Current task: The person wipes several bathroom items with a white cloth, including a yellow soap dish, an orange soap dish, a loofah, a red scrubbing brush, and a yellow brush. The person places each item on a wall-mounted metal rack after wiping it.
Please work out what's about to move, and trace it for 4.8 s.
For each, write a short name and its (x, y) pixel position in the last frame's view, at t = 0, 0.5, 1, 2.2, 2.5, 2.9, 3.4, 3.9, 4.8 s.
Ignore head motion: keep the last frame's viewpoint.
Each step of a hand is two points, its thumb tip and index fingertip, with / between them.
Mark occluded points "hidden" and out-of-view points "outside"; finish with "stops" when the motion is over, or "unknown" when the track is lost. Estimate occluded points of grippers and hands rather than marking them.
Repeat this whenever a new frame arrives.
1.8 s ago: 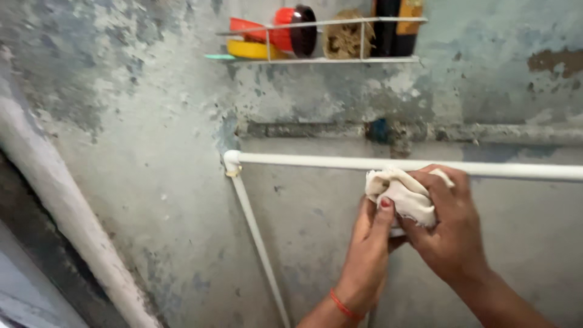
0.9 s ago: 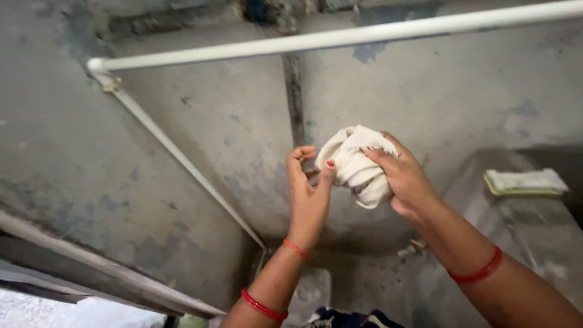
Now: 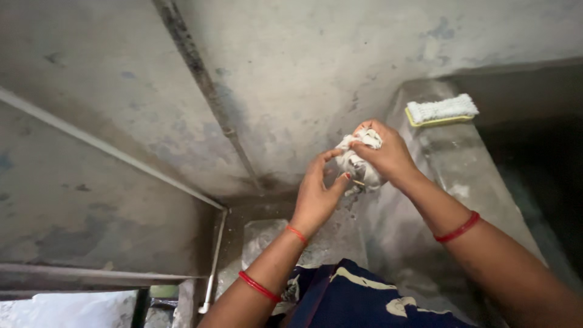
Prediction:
white cloth: (360, 157) hidden hidden (420, 139) (348, 131) (269, 171) (232, 186) (221, 177) (253, 194)
yellow brush with white bristles: (441, 111) (447, 121) (449, 122) (374, 131) (308, 143) (227, 158) (188, 154) (185, 161) (152, 148)
left hand: (346, 176)/(337, 153) (356, 183)/(355, 174) (355, 181)/(355, 177) (357, 154)/(351, 145) (311, 173)/(309, 156) (233, 164)/(252, 158) (194, 162)/(221, 150) (191, 167)/(223, 152) (165, 154)/(200, 147)
right hand: (353, 143)/(356, 136) (413, 142)/(419, 114) (425, 138)/(420, 131) (427, 123)/(425, 116) (350, 113)/(349, 107) (267, 181)/(257, 157) (240, 194)/(218, 175) (225, 181)/(202, 165) (260, 201)/(239, 189)

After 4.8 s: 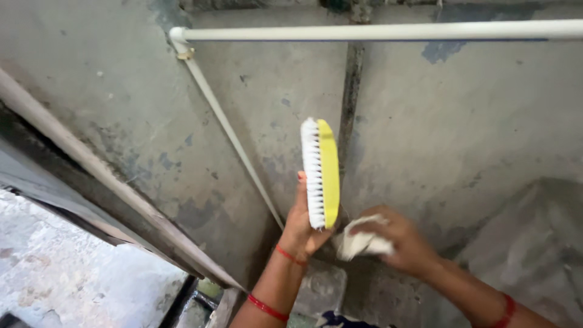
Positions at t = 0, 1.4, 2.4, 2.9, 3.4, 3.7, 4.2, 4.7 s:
white cloth: (363, 239) (332, 169) (342, 194) (371, 197) (335, 172) (325, 192) (327, 218) (323, 192)
yellow brush with white bristles: (320, 173) (336, 215) (307, 182) (292, 175) (321, 190) (314, 189) (312, 187) (319, 194)
left hand: (300, 176)/(331, 179) (317, 193)/(346, 189) (298, 174)/(316, 161) (263, 170)/(303, 162) (308, 177)/(333, 170) (297, 180)/(322, 172) (292, 181)/(320, 171) (301, 189)/(323, 179)
right hand: (366, 248)/(353, 230) (345, 187)/(335, 162) (333, 210)/(327, 189) (384, 188)/(377, 166) (344, 178)/(336, 143) (331, 216)/(318, 184) (334, 222)/(317, 205) (331, 195)/(318, 174)

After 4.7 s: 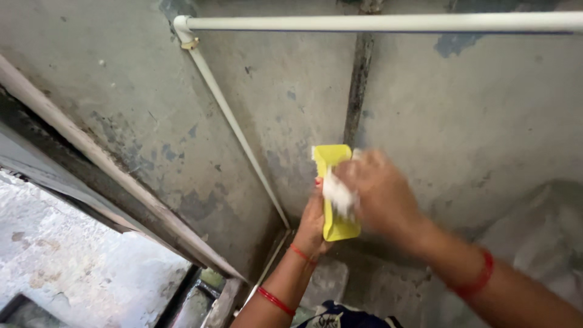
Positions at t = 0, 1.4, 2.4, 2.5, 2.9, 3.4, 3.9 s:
white cloth: (340, 190) (380, 164) (402, 182) (414, 171) (381, 187) (374, 195) (359, 203)
yellow brush with white bristles: (335, 191) (323, 196) (317, 187) (330, 191) (348, 204) (308, 180) (299, 136)
left hand: (317, 185)/(339, 177) (309, 178)/(337, 174) (300, 170)/(320, 166) (320, 183)/(324, 166) (338, 204)/(341, 180) (298, 175)/(302, 158) (275, 123)/(281, 101)
right hand: (348, 193)/(337, 171) (388, 162)/(385, 131) (415, 177)/(404, 162) (424, 167)/(415, 149) (395, 196)/(380, 170) (379, 190)/(386, 183) (359, 194)/(363, 186)

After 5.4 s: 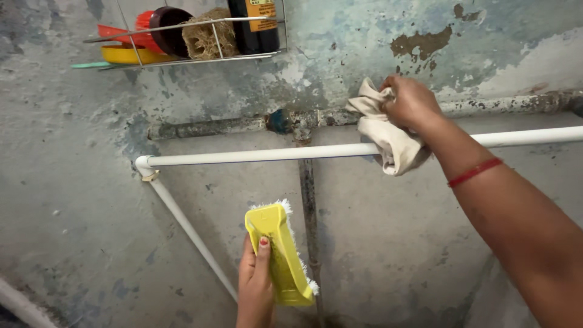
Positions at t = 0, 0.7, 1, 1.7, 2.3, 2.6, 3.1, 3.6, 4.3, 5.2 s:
white cloth: (390, 132) (372, 133) (382, 167) (396, 172) stops
yellow brush with white bristles: (281, 253) (294, 252) (295, 248) (261, 212) (195, 146) (163, 117) (153, 40) outside outside outside
left hand: (264, 241)/(270, 221) (278, 240)/(282, 220) (280, 235)/(289, 218) (237, 204)/(244, 178) (162, 133)/(170, 106) (149, 102)/(155, 78) (146, 32)/(178, 26) (161, 48)/(148, 15) (168, 37)/(156, 23) (176, 11)/(172, 2)
right hand: (381, 108)/(382, 88) (378, 132)/(380, 116) (358, 175)/(359, 136) (280, 255)/(276, 180) (212, 215)/(186, 159) (194, 176)/(165, 146) (146, 103)/(118, 46) (175, 7)/outside outside outside

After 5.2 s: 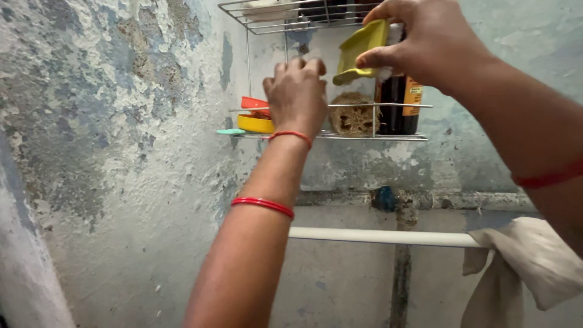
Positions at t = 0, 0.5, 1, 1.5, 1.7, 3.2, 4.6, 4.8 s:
yellow brush with white bristles: (366, 50) (332, 64) (347, 53) (355, 43) (359, 41) (324, 68) (311, 66) (327, 54)
tan loofah: (353, 115) (353, 115) (353, 115) (367, 113) (373, 113) (349, 116) (352, 113) (354, 113)
left hand: (323, 82)/(320, 74) (308, 94)/(303, 91) (308, 93)/(301, 88) (388, 92)/(365, 95) (369, 97)/(358, 96) (339, 81)/(316, 36) (312, 60)/(291, 30) (316, 44)/(300, 40)
right hand: (361, 65)/(371, 22) (319, 71)/(333, 37) (348, 58)/(355, 34) (376, 47)/(354, 35) (374, 45)/(366, 28) (351, 95)/(347, 77) (368, 90)/(359, 85) (362, 90)/(356, 85)

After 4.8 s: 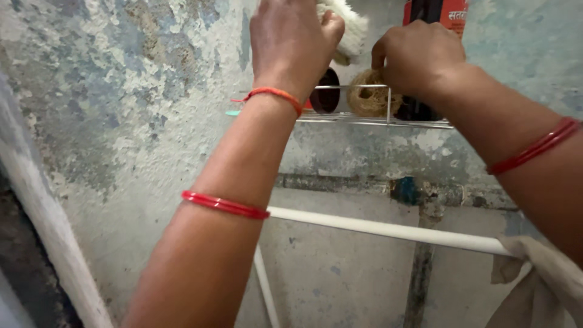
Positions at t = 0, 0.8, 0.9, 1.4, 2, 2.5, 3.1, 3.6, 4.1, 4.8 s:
yellow brush with white bristles: (342, 29) (291, 36) (271, 42) (244, 51) (250, 58) (267, 59) (272, 46) (304, 73) (292, 53) (308, 55)
red scrubbing brush with dark top: (320, 92) (320, 92) (320, 92) (309, 93) (330, 89) (338, 93) (324, 94) stops
tan loofah: (373, 94) (352, 102) stops
left hand: (329, 18)/(313, 15) (243, 53)/(225, 30) (235, 55)/(214, 29) (217, 69)/(193, 50) (225, 72)/(201, 54) (245, 71)/(223, 54) (244, 58)/(222, 46) (269, 83)/(263, 80) (263, 72)/(274, 77) (288, 78)/(272, 63)
right hand: (385, 68)/(379, 63) (360, 34)/(364, 13) (337, 31)/(336, 20) (319, 80)/(288, 75) (352, 82)/(314, 77) (377, 76)/(331, 74) (343, 54)/(346, 7) (315, 36)/(305, 31) (303, 68)/(284, 48) (322, 40)/(304, 29)

